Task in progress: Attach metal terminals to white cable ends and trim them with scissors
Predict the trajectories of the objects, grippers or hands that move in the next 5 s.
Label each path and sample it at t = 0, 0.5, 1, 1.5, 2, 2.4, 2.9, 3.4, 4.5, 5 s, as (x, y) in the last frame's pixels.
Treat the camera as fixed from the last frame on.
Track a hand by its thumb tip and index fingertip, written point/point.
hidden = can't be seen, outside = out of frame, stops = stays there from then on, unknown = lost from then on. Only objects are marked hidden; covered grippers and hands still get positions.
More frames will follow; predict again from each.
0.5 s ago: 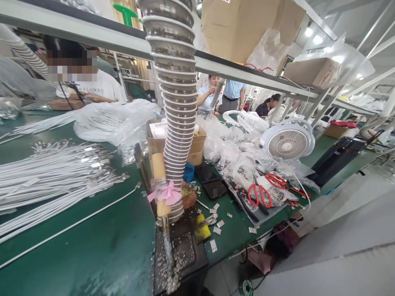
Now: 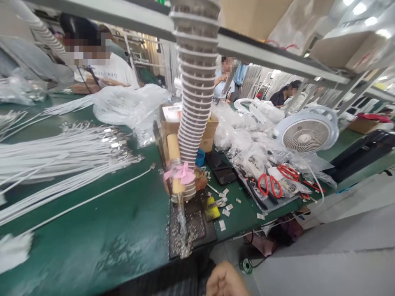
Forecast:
white cable with metal terminal: hidden outside outside outside (167, 284) (169, 276) (167, 276) (167, 277) (168, 278) (168, 274)
thin solder wire: hidden hidden hidden (202, 286) (201, 264) (201, 256) (200, 256) (200, 257) (200, 259) (199, 254)
right hand: outside/(198, 292) outside outside (210, 289)/outside (209, 267)/(207, 276) (208, 260)/(207, 269) (207, 258)/(206, 266) (207, 261)/(207, 269) (207, 263)/(208, 271) (205, 256)/(206, 264)

